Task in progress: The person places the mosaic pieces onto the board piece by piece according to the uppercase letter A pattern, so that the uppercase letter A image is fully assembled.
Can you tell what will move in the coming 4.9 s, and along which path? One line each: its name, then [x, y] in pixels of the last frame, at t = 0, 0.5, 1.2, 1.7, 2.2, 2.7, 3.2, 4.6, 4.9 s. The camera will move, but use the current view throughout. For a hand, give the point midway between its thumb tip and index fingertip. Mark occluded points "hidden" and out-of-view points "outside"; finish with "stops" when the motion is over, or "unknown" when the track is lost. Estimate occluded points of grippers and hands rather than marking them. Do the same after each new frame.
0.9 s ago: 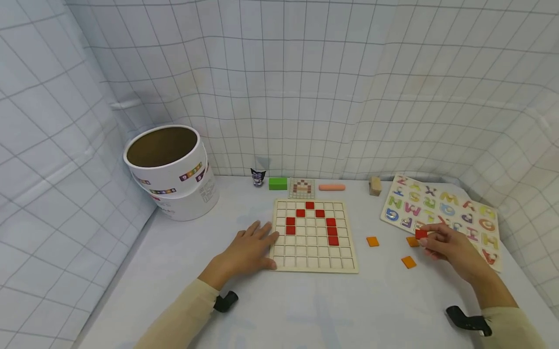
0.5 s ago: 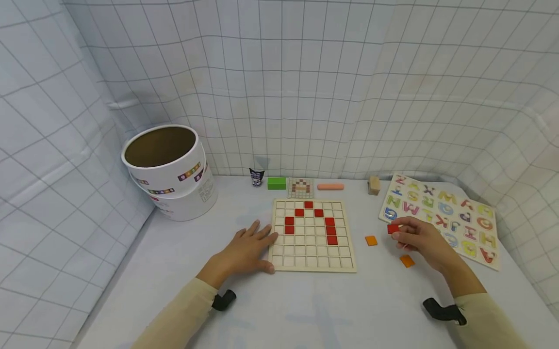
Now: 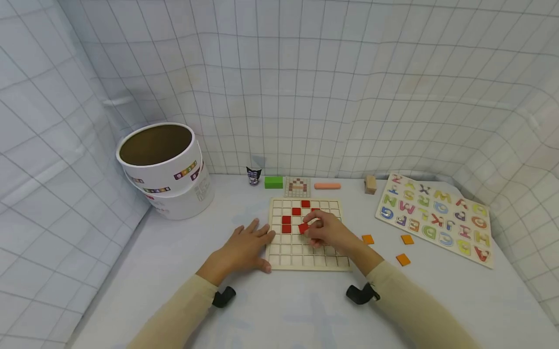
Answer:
red square mosaic tile: [303, 228] [285, 238] stops
orange square mosaic tile: [368, 239] [368, 239] [368, 239] [368, 239] [368, 239] [367, 238] [374, 225] [296, 229] [296, 229]
right hand: [297, 229] [277, 239] [279, 237] [351, 229] [362, 232] [356, 240] [361, 224] [309, 224] [379, 240]

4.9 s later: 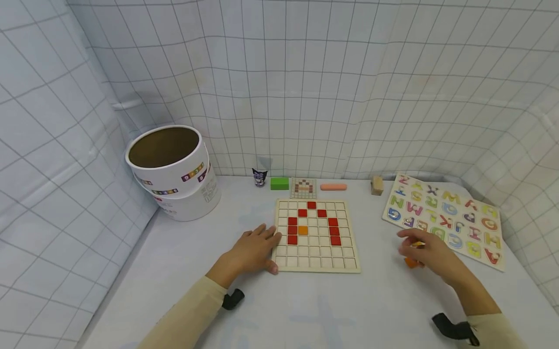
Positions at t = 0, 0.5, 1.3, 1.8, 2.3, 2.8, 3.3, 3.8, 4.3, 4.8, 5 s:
orange square mosaic tile: [411, 262] [410, 261] [415, 255] [410, 246] [381, 234] [328, 226] [313, 230] stops
right hand: [386, 241] [397, 261] [403, 255] [399, 244] [371, 233] [319, 226] [305, 231] [370, 231] [403, 241] stops

